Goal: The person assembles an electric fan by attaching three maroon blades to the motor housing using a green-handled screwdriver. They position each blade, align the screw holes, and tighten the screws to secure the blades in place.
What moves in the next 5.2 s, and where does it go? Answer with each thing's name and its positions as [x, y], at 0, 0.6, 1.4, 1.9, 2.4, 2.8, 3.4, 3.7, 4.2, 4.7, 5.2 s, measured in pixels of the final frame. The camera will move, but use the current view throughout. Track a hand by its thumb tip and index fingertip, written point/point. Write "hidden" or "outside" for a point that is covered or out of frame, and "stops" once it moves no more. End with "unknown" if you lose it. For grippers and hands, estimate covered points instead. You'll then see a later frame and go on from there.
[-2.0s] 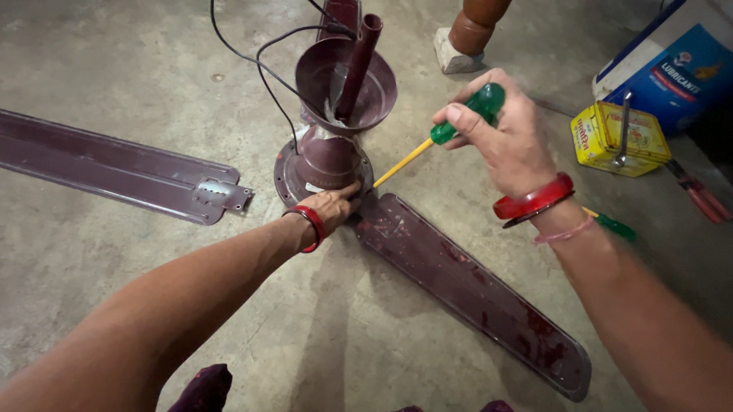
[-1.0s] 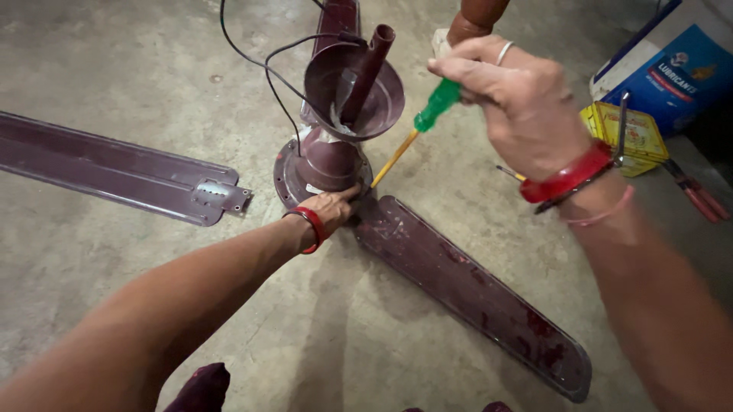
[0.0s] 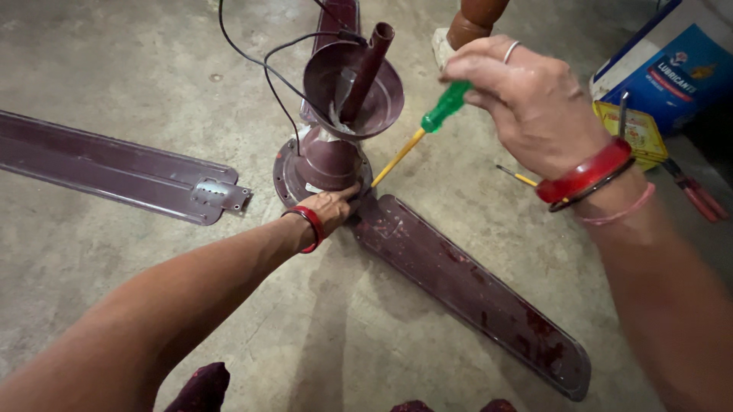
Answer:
green-handled screwdriver with yellow shaft: [426, 127] [430, 130] [438, 136] [434, 133] [444, 132] [442, 139] [443, 140] [451, 138] [458, 135] [459, 133] [465, 131]
left hand: [351, 208]/[358, 203] [350, 208]/[357, 205] [348, 205]/[361, 197] [343, 203]/[354, 192] [342, 208]/[364, 200] [339, 207]/[358, 202] [344, 200]/[360, 195] [344, 200]/[360, 196] [348, 204]/[361, 197] [347, 196]/[359, 189] [337, 200]/[357, 197]
right hand: [463, 86]/[454, 71] [471, 92]/[456, 73] [449, 114]/[455, 94] [456, 108]/[461, 85] [473, 99]/[471, 76] [469, 110]/[470, 93] [473, 115]/[473, 95] [487, 111]/[487, 91] [496, 105]/[495, 87] [499, 101]/[499, 86] [509, 91]/[508, 83]

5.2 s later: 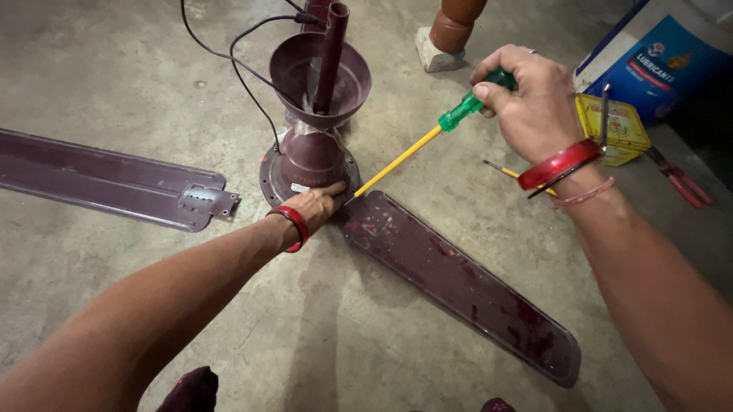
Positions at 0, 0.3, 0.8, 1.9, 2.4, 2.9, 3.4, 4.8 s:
green-handled screwdriver with yellow shaft: [441, 127] [446, 124] [409, 143] [387, 154] [388, 147] [388, 151] [389, 150] [435, 159]
left hand: [327, 204]/[347, 200] [332, 203]/[348, 199] [341, 199]/[343, 186] [340, 203]/[347, 198] [340, 213]/[345, 205] [332, 204]/[345, 201] [334, 204]/[345, 201] [300, 225]/[333, 207]
right hand: [480, 86]/[479, 78] [486, 80]/[485, 76] [439, 121]/[437, 101] [425, 123]/[403, 101] [431, 117]/[412, 103] [420, 120]/[408, 91] [415, 125]/[413, 93] [462, 86]/[462, 45]

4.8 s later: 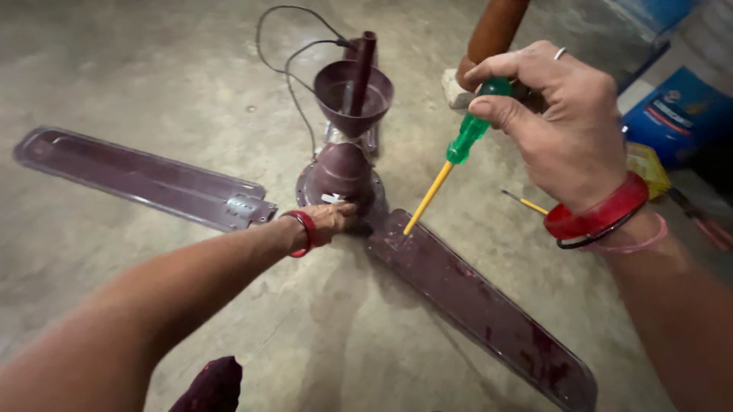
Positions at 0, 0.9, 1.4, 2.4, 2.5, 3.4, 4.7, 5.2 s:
green-handled screwdriver with yellow shaft: [454, 159] [286, 145] [297, 145] [315, 147] [316, 148] [282, 125] [286, 140] [274, 142]
maroon fan blade with metal bracket: [140, 179] [144, 178] [139, 174] [130, 248] [128, 247] [131, 244] stops
left hand: [328, 234]/[359, 221] [254, 237]/[256, 206] [266, 238]/[274, 210] [301, 223]/[287, 207] [302, 225]/[288, 207] [293, 222]/[284, 195] [269, 253]/[289, 209] [269, 253]/[288, 210]
right hand: [476, 107]/[477, 78] [270, 79]/[243, 77] [279, 80]/[266, 83] [298, 78]/[287, 81] [298, 79]/[290, 85] [276, 62]/[280, 60] [275, 93]/[286, 91] [263, 103]/[260, 77]

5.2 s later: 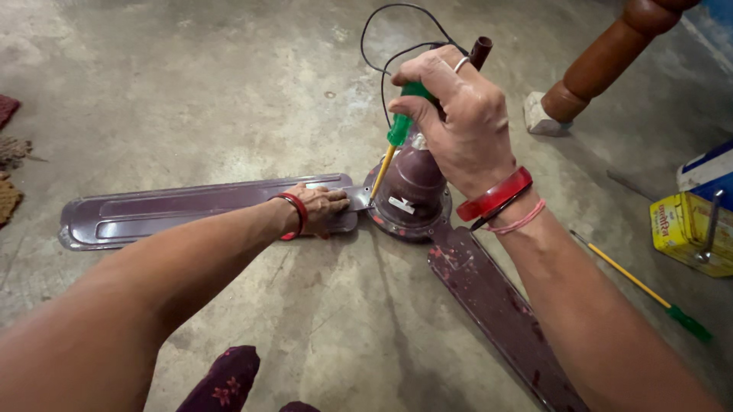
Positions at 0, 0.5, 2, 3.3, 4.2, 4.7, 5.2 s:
green-handled screwdriver with yellow shaft: [393, 143] [386, 139] [384, 129] [389, 140] [383, 139] [382, 132] [392, 129]
right hand: [391, 100]/[399, 73] [383, 97]/[397, 68] [391, 95]/[398, 65] [386, 102]/[401, 82] [395, 103]/[377, 86] [399, 96]/[379, 76] [396, 92]/[393, 69]

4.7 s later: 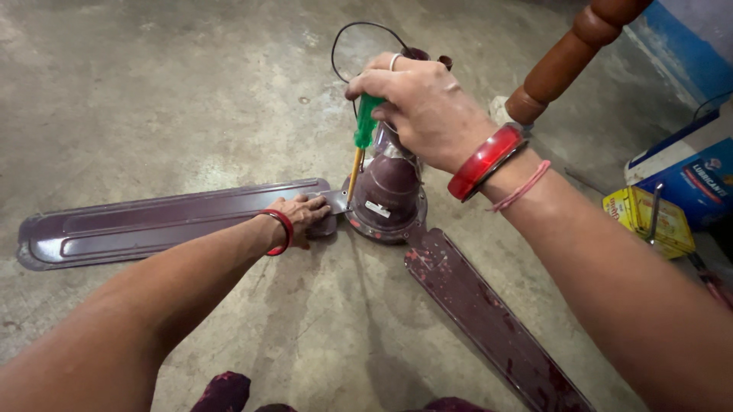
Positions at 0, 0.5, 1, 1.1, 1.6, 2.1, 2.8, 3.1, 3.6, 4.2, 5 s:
right hand: [375, 111]/[356, 93] [372, 107]/[368, 86] [367, 107]/[376, 84] [368, 108]/[373, 83] [372, 102]/[386, 84] [372, 109]/[356, 96] [364, 105]/[345, 90] [359, 99]/[372, 79] [362, 98]/[367, 79] [359, 93]/[366, 76] [357, 108]/[355, 91]

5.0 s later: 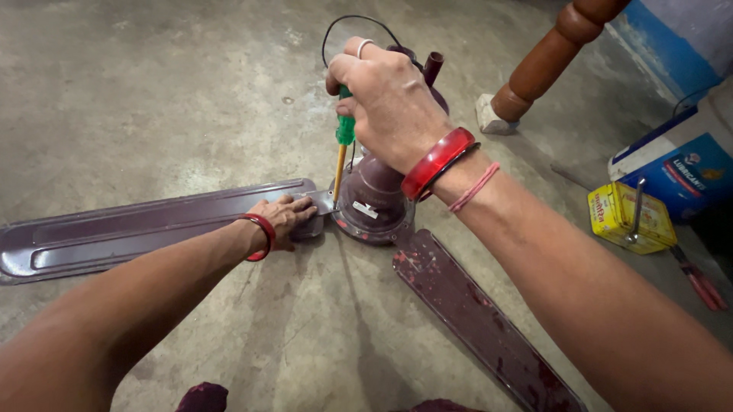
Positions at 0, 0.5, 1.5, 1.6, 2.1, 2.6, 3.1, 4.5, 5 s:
green-handled screwdriver with yellow shaft: [344, 142] [347, 137] [339, 137] [345, 136] [346, 137] [341, 173] [404, 242] [475, 267] [506, 145]
left hand: [288, 252]/[315, 208] [289, 252]/[315, 207] [286, 254]/[314, 208] [287, 253]/[314, 207] [286, 256]/[315, 206] [286, 254]/[315, 205] [331, 250]/[320, 200] [329, 231]/[335, 190] [314, 231]/[322, 196]
right hand: [340, 106]/[338, 89] [335, 88]/[349, 77] [335, 98]/[340, 73] [325, 94]/[350, 73] [337, 90]/[343, 75] [362, 102]/[350, 103] [370, 151]/[362, 139] [462, 206]/[465, 186] [517, 103]/[537, 49]

